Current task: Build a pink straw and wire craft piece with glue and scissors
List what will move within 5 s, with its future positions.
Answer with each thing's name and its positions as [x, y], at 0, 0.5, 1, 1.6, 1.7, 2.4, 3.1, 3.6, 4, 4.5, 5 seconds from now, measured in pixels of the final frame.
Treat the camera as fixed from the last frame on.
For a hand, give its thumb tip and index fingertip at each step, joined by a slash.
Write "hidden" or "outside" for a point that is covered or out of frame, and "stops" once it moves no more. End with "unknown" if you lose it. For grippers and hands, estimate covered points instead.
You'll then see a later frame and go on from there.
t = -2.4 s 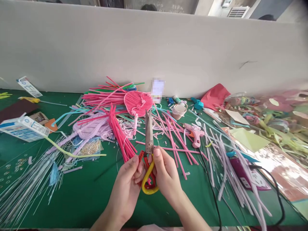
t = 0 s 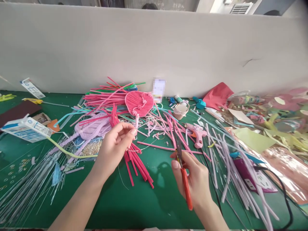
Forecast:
scissors with red and yellow handles: [183, 168] [176, 151] [163, 172] [181, 158] [184, 153] [186, 160] stops
thin silver wire loop: [149, 136] [150, 151] [144, 141] [132, 133] [132, 132] [146, 151] [167, 148] [141, 163] [146, 148] [155, 126] [150, 134]
straight dark green wire: hidden hidden hidden hidden hidden hidden hidden hidden hidden [130, 131] [143, 135]
bunch of hot pink pipe cleaners: [129, 153] [129, 153] [129, 153] [129, 153] [129, 153] [129, 153] [129, 153] [96, 151] [97, 146] stops
left hand: [136, 130]/[135, 132] [143, 139]/[144, 140] [134, 133]/[136, 133] [116, 132]/[122, 138] [112, 132]/[118, 138] [120, 139]/[122, 141] [137, 143]/[139, 139] [105, 144]/[105, 148] [129, 149]/[126, 152] [129, 139]/[128, 138] [135, 151]/[138, 149]
right hand: [172, 161]/[172, 164] [171, 150]/[177, 150] [166, 165]/[157, 202] [172, 158]/[180, 165] [179, 155]/[187, 157] [176, 133]/[167, 137] [192, 133]/[192, 139] [160, 145]/[162, 152] [160, 140]/[163, 146] [176, 116]/[171, 122] [172, 113]/[170, 119]

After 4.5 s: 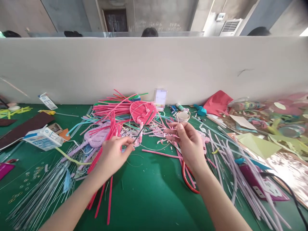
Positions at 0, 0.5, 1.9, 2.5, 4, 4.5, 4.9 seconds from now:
thin silver wire loop: [159, 132] [155, 139] [158, 154] [153, 154] [153, 150] stops
straight dark green wire: [136, 137] [149, 141] [151, 154] [151, 153] [149, 155] [148, 155] [147, 153]
left hand: [135, 145]/[135, 144] [142, 155]/[144, 155] [147, 161]/[146, 164] [148, 161]/[147, 162] [146, 166]/[145, 164] stops
right hand: [178, 123]/[174, 129] [174, 121]/[173, 126] [172, 131]/[169, 131] [166, 125]/[165, 128] [168, 127]/[168, 127] [164, 131]/[166, 130] [163, 130]/[165, 130]

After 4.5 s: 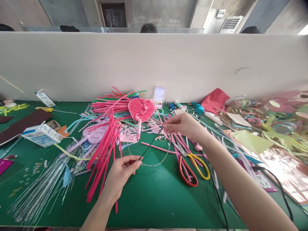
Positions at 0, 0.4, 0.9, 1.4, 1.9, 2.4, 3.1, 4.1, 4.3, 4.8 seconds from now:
thin silver wire loop: [149, 146] [149, 146] [149, 145] [148, 144] [146, 140] [146, 136] [145, 137] [140, 146] [140, 144] [137, 145]
straight dark green wire: [146, 151] [145, 149] [145, 148] [143, 147] [143, 147] [142, 152] [142, 149] [134, 155] stops
pink hot glue gun: [198, 144] [198, 144] [198, 144] [198, 144] [198, 144] [198, 144] [198, 144] [198, 144] [198, 144] [195, 133]
left hand: [142, 161]/[142, 159] [142, 160]/[141, 158] [142, 160]/[140, 157] [141, 159]/[140, 156] [145, 157]/[144, 154] [142, 155]/[142, 155] [144, 152]/[142, 157] [135, 160]/[133, 164] stops
right hand: [161, 128]/[163, 127] [160, 127]/[162, 126] [160, 123]/[161, 126] [158, 122]/[158, 123] [149, 118]/[150, 118] [146, 114]/[147, 113] [147, 115]/[148, 115] [196, 153]/[197, 154] [197, 158]/[199, 160] [190, 134]/[196, 139]

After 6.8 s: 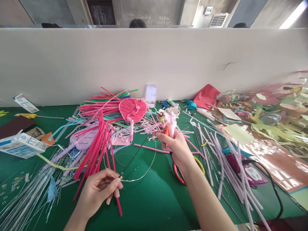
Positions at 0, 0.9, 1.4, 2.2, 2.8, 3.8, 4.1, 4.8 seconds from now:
thin silver wire loop: [131, 158] [136, 157] [139, 164] [143, 167] [140, 165] [140, 159] [136, 160] [139, 163]
straight dark green wire: [128, 165] [132, 165] [139, 167] [141, 175] [141, 172] [140, 174] [142, 173] [138, 171]
pink hot glue gun: [170, 123] [171, 120] [170, 122] [158, 126] [156, 126] [166, 127] [170, 136] [170, 139]
left hand: [122, 178]/[119, 183] [124, 178]/[123, 182] [133, 186]/[135, 179] [152, 146]/[147, 148] [150, 139]/[145, 143] [145, 187]/[144, 179] [145, 184]/[144, 179] [139, 182]/[139, 179]
right hand: [155, 132]/[159, 133] [153, 134]/[157, 133] [152, 134]/[157, 134] [146, 138]/[151, 137] [144, 138]/[149, 136] [152, 133]/[156, 134] [155, 138]/[160, 139] [157, 141]/[162, 143]

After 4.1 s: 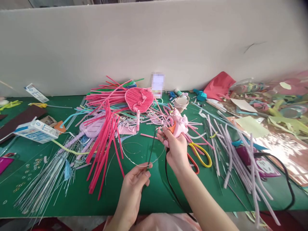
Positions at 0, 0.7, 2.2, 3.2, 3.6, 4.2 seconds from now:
thin silver wire loop: [143, 148] [146, 150] [144, 154] [141, 143] [127, 132] [131, 135]
straight dark green wire: [150, 159] [145, 158] [144, 159] [129, 180] [129, 177] [129, 177]
pink hot glue gun: [179, 124] [179, 127] [176, 129] [190, 123] [185, 122] [170, 128]
left hand: [152, 170]/[151, 165] [146, 168]/[146, 165] [145, 173]/[143, 163] [136, 161]/[146, 161] [131, 142]/[134, 139] [128, 134]/[127, 132]
right hand: [163, 126]/[167, 129] [164, 130]/[169, 133] [162, 134]/[166, 137] [176, 127]/[179, 129] [182, 128]/[185, 133] [172, 134]/[177, 132]

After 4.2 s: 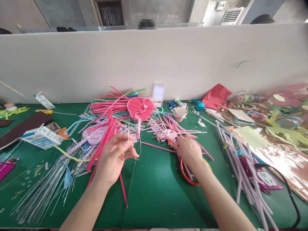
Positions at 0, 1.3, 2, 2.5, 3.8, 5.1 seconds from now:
thin silver wire loop: [133, 142] [142, 145] [147, 135] [141, 133] [141, 141] [147, 161]
left hand: [131, 142]/[130, 140] [145, 154]/[144, 155] [133, 147]/[139, 145] [133, 148]/[139, 152] [125, 138]/[126, 139] [130, 144]/[129, 149]
right hand: [172, 142]/[178, 140] [143, 147]/[142, 148] [162, 143]/[161, 144] [159, 146]/[158, 147] [167, 140]/[161, 149] [151, 136]/[151, 138]

